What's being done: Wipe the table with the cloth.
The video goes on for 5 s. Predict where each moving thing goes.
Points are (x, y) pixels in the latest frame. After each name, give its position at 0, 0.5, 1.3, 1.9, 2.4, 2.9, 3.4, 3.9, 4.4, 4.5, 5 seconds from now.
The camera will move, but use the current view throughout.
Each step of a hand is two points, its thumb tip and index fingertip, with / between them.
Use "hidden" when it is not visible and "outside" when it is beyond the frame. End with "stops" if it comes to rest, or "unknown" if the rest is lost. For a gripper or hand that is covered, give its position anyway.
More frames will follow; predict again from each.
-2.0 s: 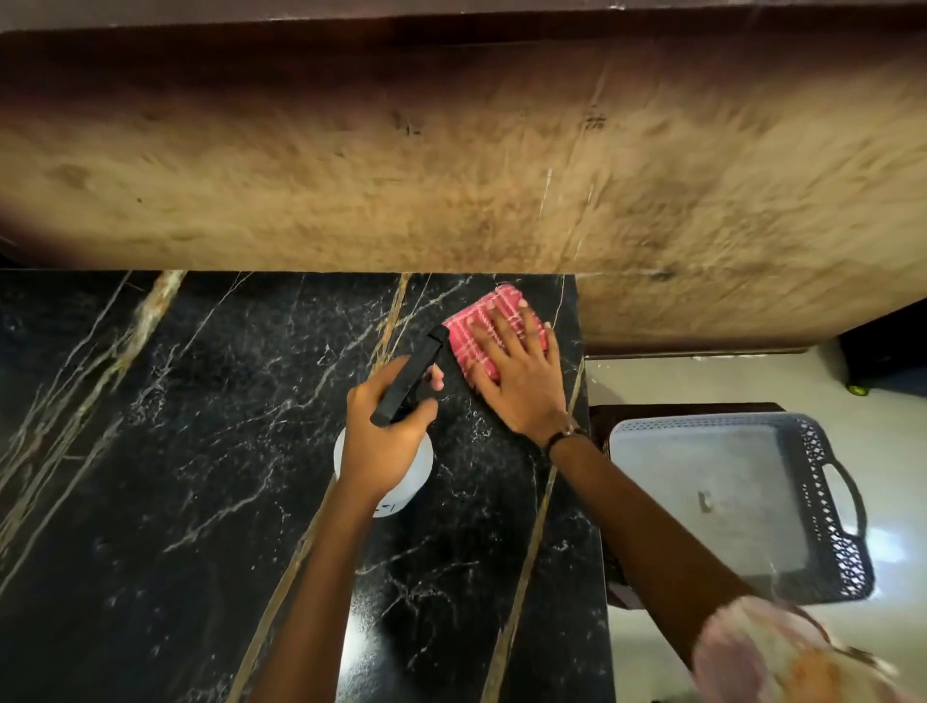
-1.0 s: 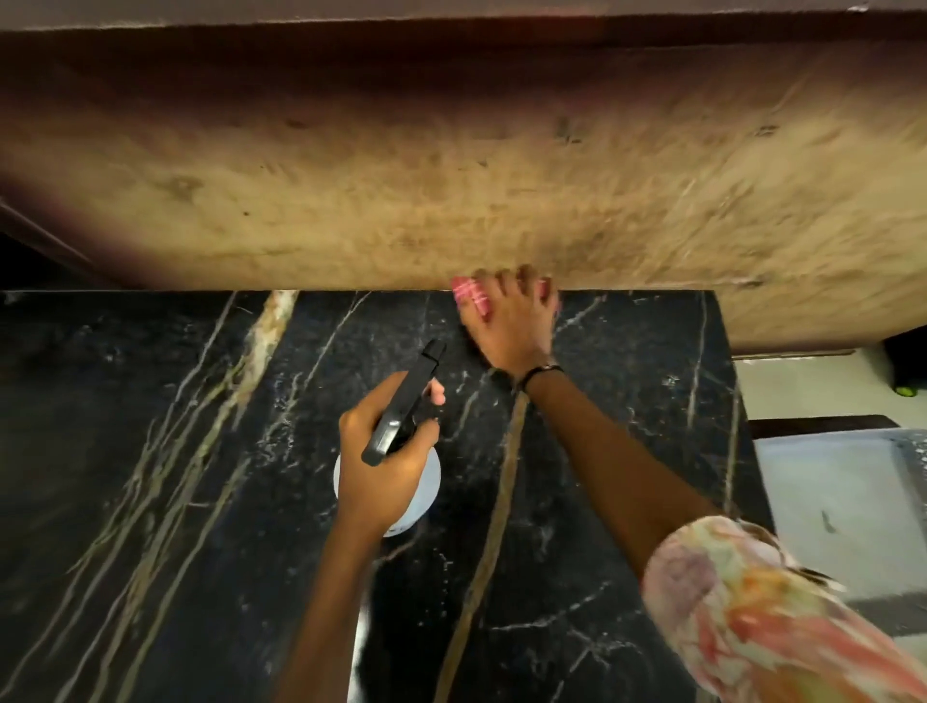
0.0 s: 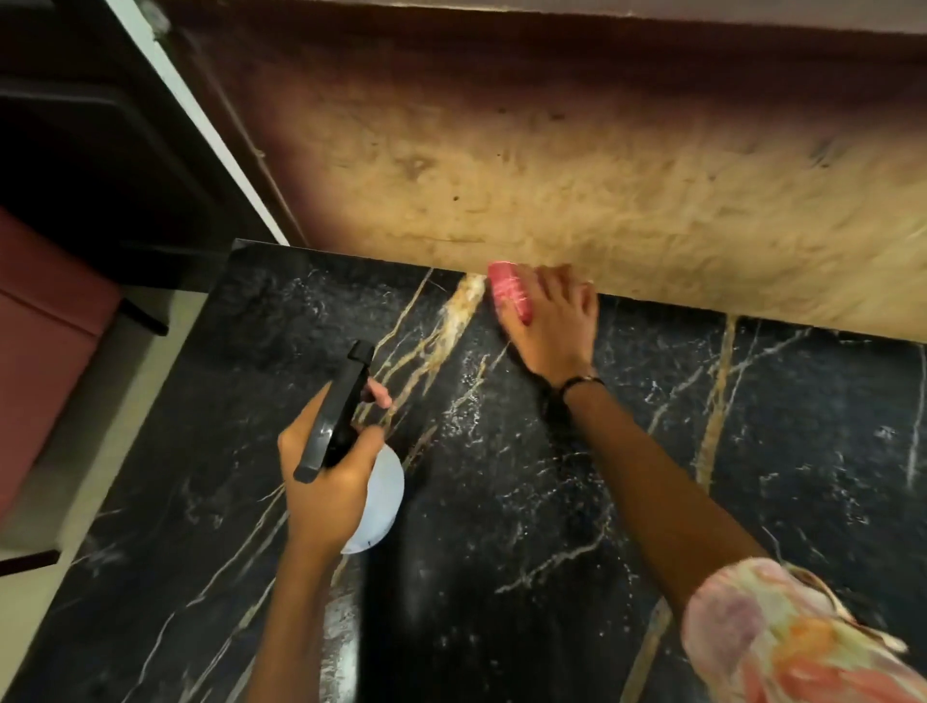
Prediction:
red checked cloth: (511, 290) (299, 257) (182, 309) (138, 395) (53, 584) outside outside outside outside outside outside
white spray bottle with black trigger: (377, 486) (131, 431) outside outside outside outside outside outside outside outside outside
left hand: (377, 427)/(391, 401) (137, 385)/(160, 358) outside outside outside outside outside outside outside outside outside
right hand: (502, 300)/(522, 268) (284, 269)/(313, 245) (160, 331)/(192, 308) (116, 431)/(150, 391) (29, 646)/(65, 581) outside outside outside outside outside outside

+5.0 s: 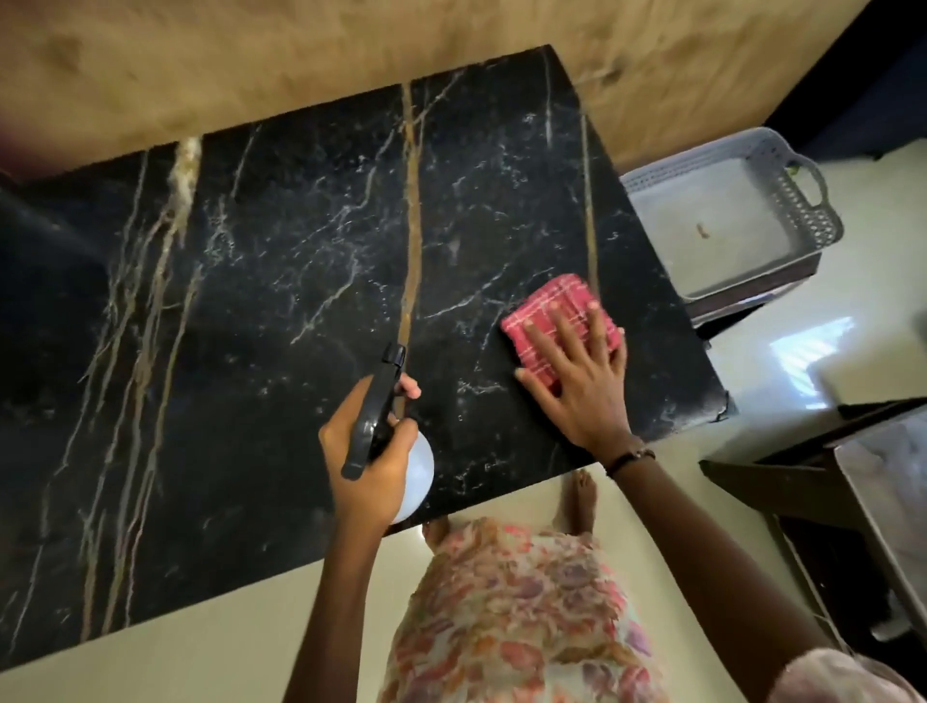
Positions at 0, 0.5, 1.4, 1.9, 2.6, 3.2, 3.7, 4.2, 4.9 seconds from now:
red checked cloth: (558, 322) (697, 360) (690, 306) (626, 179) (567, 91) (625, 172) (652, 244) (671, 328) (689, 396)
white spray bottle with black trigger: (411, 464) (673, 372) (700, 265) (670, 169) (624, 130) (621, 148) (659, 333) (676, 500) (683, 597)
left hand: (404, 415)/(417, 389) (648, 339)/(659, 347) (691, 232)/(680, 255) (642, 140)/(675, 121) (623, 104)/(608, 127) (625, 109)/(606, 142) (632, 315)/(638, 291) (646, 477)/(649, 456) (650, 571)/(645, 552)
right hand: (524, 373)/(533, 323) (695, 407)/(694, 359) (684, 339)/(690, 285) (619, 210)/(632, 158) (565, 105)/(569, 69) (624, 193)/(622, 158) (651, 274)/(649, 222) (675, 368)/(651, 324) (689, 424)/(666, 429)

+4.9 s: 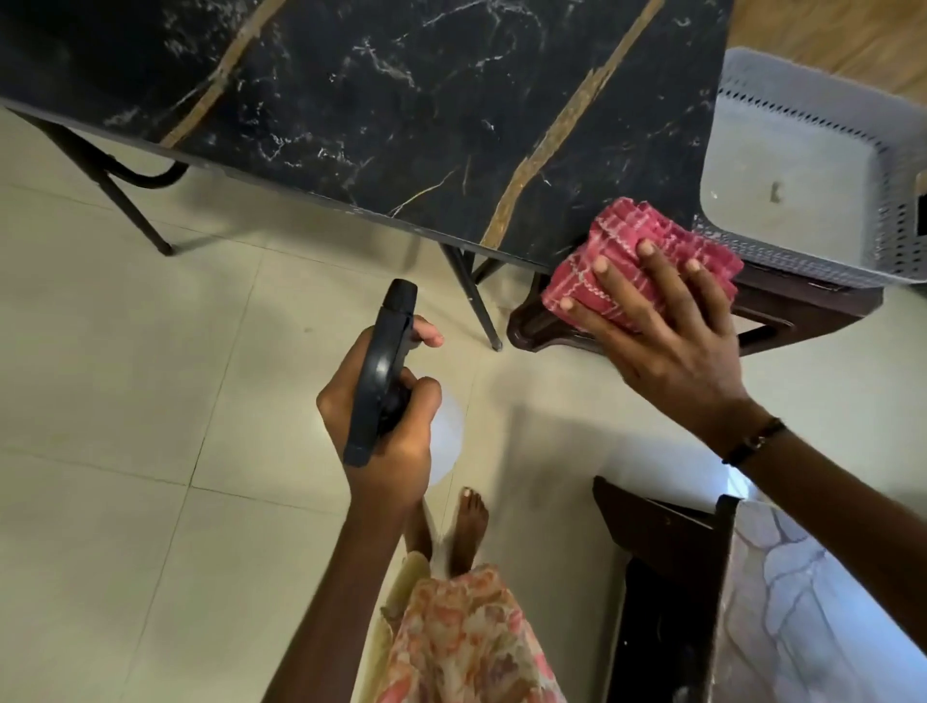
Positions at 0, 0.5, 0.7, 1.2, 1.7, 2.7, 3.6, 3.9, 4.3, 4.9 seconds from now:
red checked cloth: (634, 264) (548, 250) (440, 215) (19, 66) outside outside outside outside outside outside
white spray bottle with black trigger: (439, 432) (369, 472) (303, 440) outside outside outside outside outside outside outside
left hand: (419, 373)/(433, 355) (344, 415)/(352, 376) (280, 390)/(288, 348) outside outside outside outside outside outside outside
right hand: (609, 316)/(578, 281) (557, 304)/(512, 266) (492, 281)/(425, 240) (267, 209)/(161, 155) outside outside outside outside outside outside

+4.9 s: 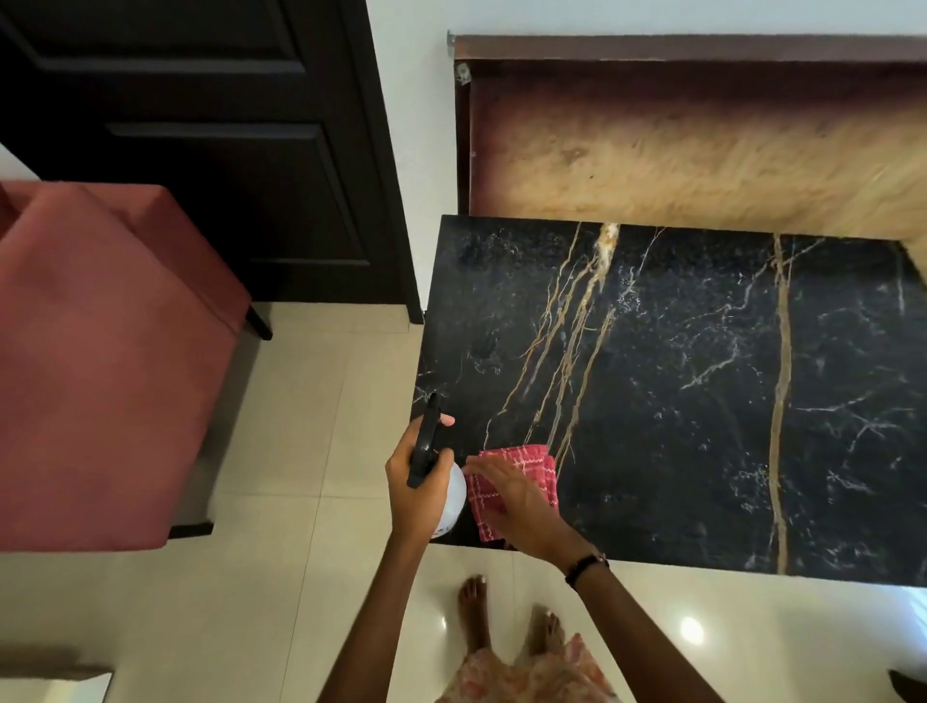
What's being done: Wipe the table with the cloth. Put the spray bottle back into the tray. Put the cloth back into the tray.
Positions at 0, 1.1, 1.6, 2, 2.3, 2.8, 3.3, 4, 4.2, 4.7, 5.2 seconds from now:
red checked cloth: (519, 481) (515, 493) (515, 493) (515, 493) (515, 493) (515, 493) (515, 493) (515, 493) (515, 493) (517, 488) (595, 458)
white spray bottle with black trigger: (450, 493) outside outside outside outside outside stops
left hand: (445, 447)/(448, 419) outside outside outside outside outside outside (725, 441)/(719, 425) (593, 476)/(591, 462) (511, 488)/(464, 495) (599, 446)/(577, 442)
right hand: (482, 503)/(465, 464) outside outside outside outside outside outside (755, 417)/(739, 404) (649, 448)/(632, 438) (538, 482)/(547, 469) (618, 446)/(612, 427)

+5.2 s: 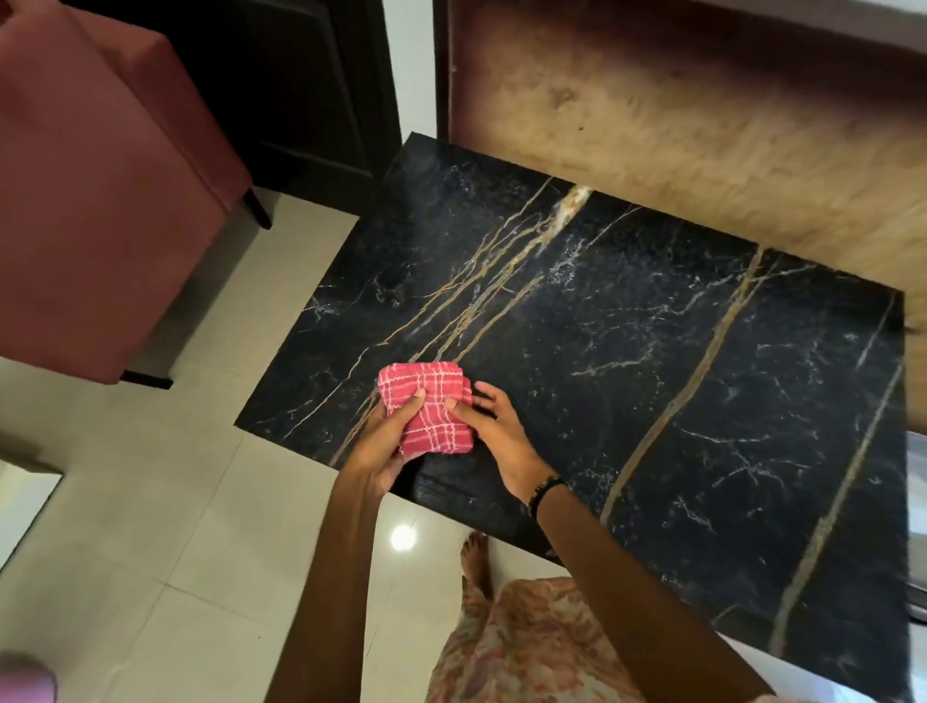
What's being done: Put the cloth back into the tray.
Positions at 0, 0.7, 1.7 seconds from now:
red checked cloth: (427, 407) (836, 466) outside
left hand: (428, 396)/(422, 388) (852, 464)/(819, 425) outside
right hand: (449, 402)/(468, 386) (842, 495)/(830, 465) outside

